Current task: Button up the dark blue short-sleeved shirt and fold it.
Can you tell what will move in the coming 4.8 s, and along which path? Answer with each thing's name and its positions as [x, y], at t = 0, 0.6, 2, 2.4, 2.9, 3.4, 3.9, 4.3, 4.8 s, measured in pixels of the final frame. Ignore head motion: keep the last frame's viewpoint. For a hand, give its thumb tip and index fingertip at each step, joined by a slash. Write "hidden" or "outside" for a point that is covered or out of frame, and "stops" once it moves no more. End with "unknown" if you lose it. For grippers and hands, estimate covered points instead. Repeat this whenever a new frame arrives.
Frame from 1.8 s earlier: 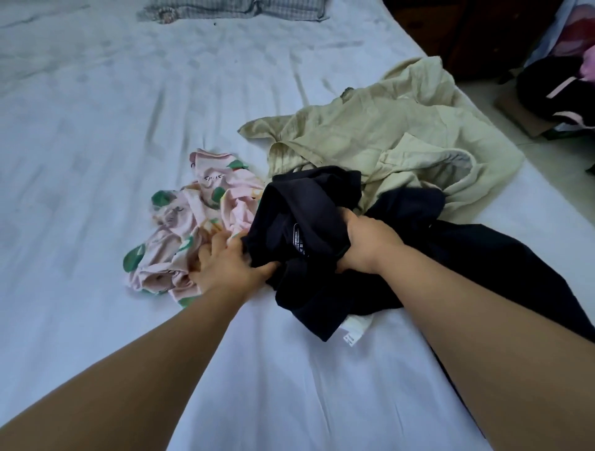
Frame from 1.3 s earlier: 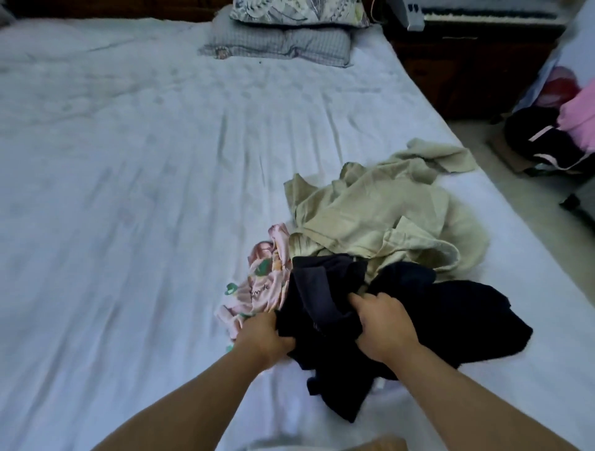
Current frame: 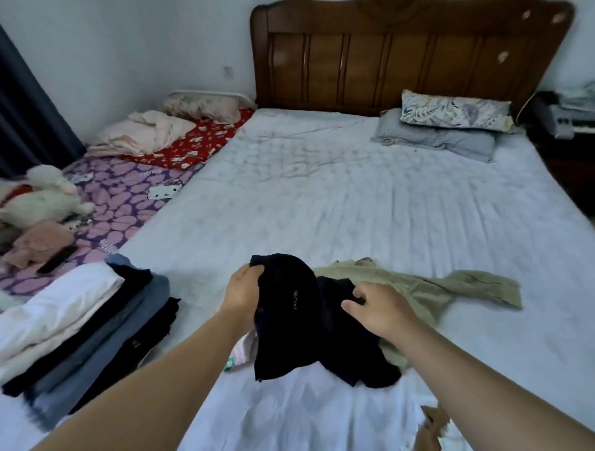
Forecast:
dark blue polo shirt: [311, 321] outside [133, 418] [137, 423] outside outside outside hidden hidden
left hand: [261, 268]/[271, 270] [178, 402]/[172, 396] [53, 192]/[97, 218] outside/[40, 198] outside outside outside unknown
right hand: [342, 300]/[352, 303] [333, 360]/[333, 388] [188, 363]/[218, 364] [337, 267]/[338, 244] [242, 347]/[247, 340] [143, 389]/[128, 405] [113, 359]/[129, 256] unknown

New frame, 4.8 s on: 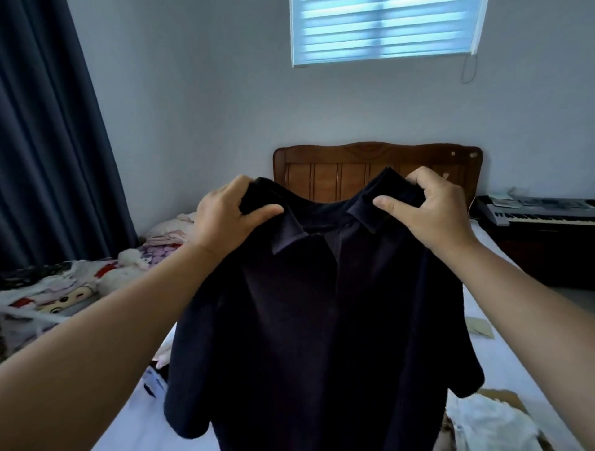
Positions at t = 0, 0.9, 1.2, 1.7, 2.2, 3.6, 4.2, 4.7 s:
dark blue polo shirt: [325, 330] [319, 356] [319, 362] [320, 382] [323, 388] [323, 377] stops
left hand: [282, 205]/[254, 191] [304, 309]/[304, 303] [309, 327]/[311, 320] [321, 362]/[323, 363] [327, 365]/[324, 370] [323, 365]/[326, 361] [326, 370]/[326, 365] [328, 368]/[328, 365]
right hand: [373, 197]/[398, 194] [349, 320]/[355, 320] [338, 326]/[339, 325] [326, 374]/[332, 370] [333, 371]/[333, 369] [324, 359]/[328, 361] [326, 363]/[327, 363] [330, 369]/[330, 367]

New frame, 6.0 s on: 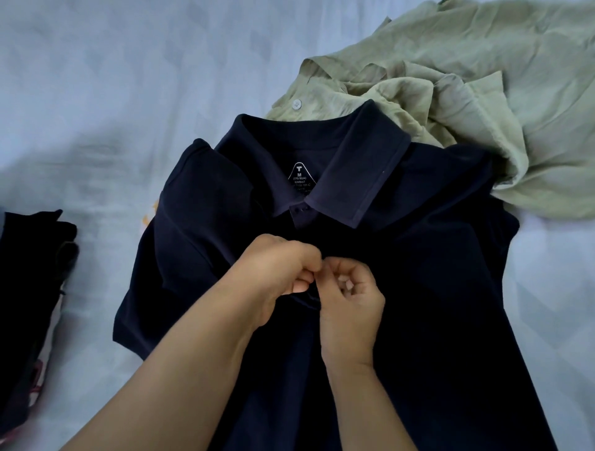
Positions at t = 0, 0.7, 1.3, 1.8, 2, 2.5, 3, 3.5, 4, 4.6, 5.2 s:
dark blue polo shirt: [325, 321] [326, 320] [331, 322] [331, 325] [334, 325] [323, 319] [323, 300] [324, 296] [329, 290] [329, 281] [323, 271]
left hand: [317, 265]/[319, 264] [327, 264]/[302, 270] [324, 261]/[327, 260] [328, 269]/[326, 277] [345, 259]/[337, 274] [291, 234]/[311, 225] [285, 195]/[298, 139] [314, 201]/[305, 200] [332, 202]/[326, 209] [333, 205]/[330, 207] [355, 198]/[351, 201]
right hand: [315, 262]/[318, 266] [316, 273]/[321, 275] [318, 274]/[322, 275] [324, 278]/[329, 288] [346, 270]/[342, 281] [338, 241]/[334, 226] [361, 172]/[359, 110] [341, 215]/[319, 205] [363, 205]/[348, 197] [349, 207]/[341, 200] [352, 203]/[350, 201]

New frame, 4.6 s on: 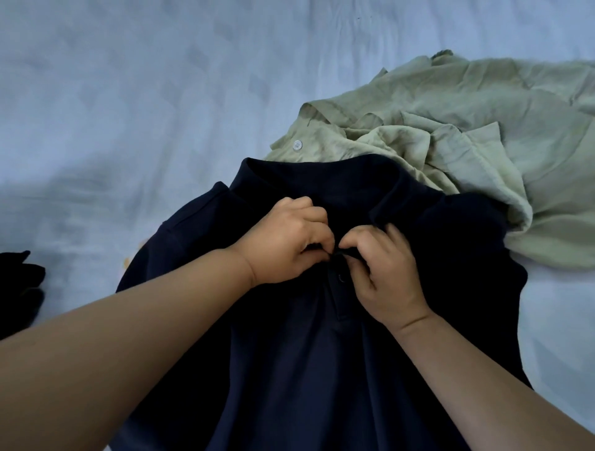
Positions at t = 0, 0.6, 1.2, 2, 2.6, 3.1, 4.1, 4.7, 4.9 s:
dark blue polo shirt: [330, 335] [324, 325] [324, 326] [320, 325] [319, 323] [319, 325] [315, 324] [316, 325] [317, 329]
left hand: [334, 250]/[330, 251] [357, 244]/[353, 246] [332, 244]/[336, 243] [334, 247]/[334, 255] [335, 247]/[335, 252] [336, 247]/[336, 252] [334, 249]/[329, 235] [351, 252]/[343, 235] [358, 253]/[349, 235]
right hand: [350, 251]/[342, 244] [354, 248]/[352, 247] [344, 248]/[344, 242] [345, 243]/[344, 243] [346, 244]/[348, 245] [344, 244]/[345, 245] [352, 245]/[347, 243] [355, 242]/[373, 223] [364, 236]/[383, 218]

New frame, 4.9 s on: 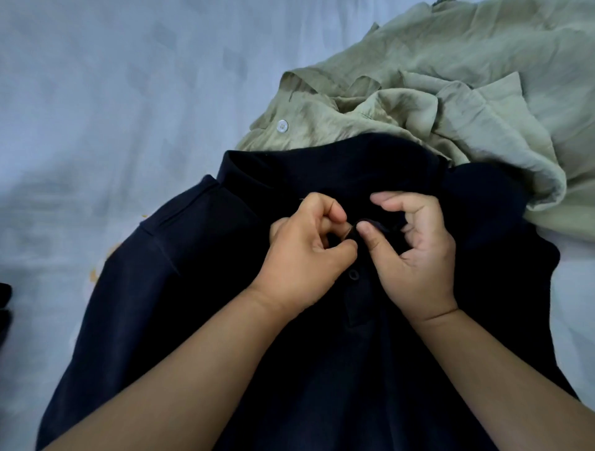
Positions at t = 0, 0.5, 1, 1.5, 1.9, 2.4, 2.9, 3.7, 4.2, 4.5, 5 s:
dark blue polo shirt: [316, 335] [322, 336] [323, 329] [322, 319] [323, 315] [324, 317] [319, 318] [318, 306] [319, 314] [327, 339] [359, 341]
left hand: [358, 242]/[346, 223] [321, 226]/[316, 198] [310, 200]/[312, 211] [306, 213]/[291, 205] [321, 224]/[301, 217] [329, 234]/[317, 227] [314, 215]/[311, 227] [317, 211]/[320, 224] [326, 219]/[319, 222] [338, 231]/[325, 211] [443, 189]/[406, 94]
right hand: [364, 223]/[384, 200] [367, 219]/[364, 211] [354, 221]/[342, 203] [317, 221]/[318, 220] [319, 225]/[333, 222] [321, 225]/[332, 224] [330, 225]/[327, 215] [316, 222]/[332, 202] [343, 200]/[340, 182] [350, 230]/[339, 183] [474, 214]/[491, 198]

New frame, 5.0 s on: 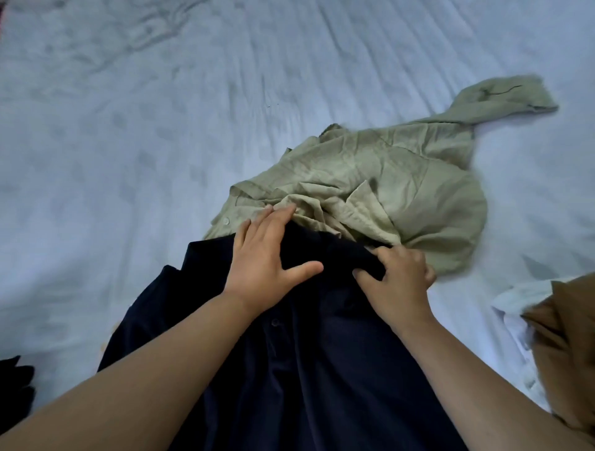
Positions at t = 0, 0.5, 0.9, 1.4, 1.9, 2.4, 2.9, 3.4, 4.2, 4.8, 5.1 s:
dark blue polo shirt: [288, 363] [318, 348] [314, 355] [306, 373] [296, 412] [283, 410] [271, 416] [257, 409] [287, 416] [286, 410] [292, 400]
left hand: [320, 260]/[296, 205] [284, 207]/[280, 195] [326, 238]/[309, 192] [445, 367]/[397, 271] [327, 387]/[315, 347] [211, 432]/[192, 377] [106, 348]/[111, 338] [89, 417]/[91, 420] [237, 434]/[237, 368] [203, 346]/[175, 300] [167, 303]/[143, 262]
right hand: [354, 267]/[366, 254] [406, 288]/[412, 272] [464, 270]/[471, 264] [512, 274]/[526, 275] [349, 310]/[342, 272] [306, 351]/[319, 303] [168, 393]/[162, 344] [154, 378]/[153, 327] [339, 389]/[319, 340] [322, 275]/[314, 235] [321, 250]/[324, 222]

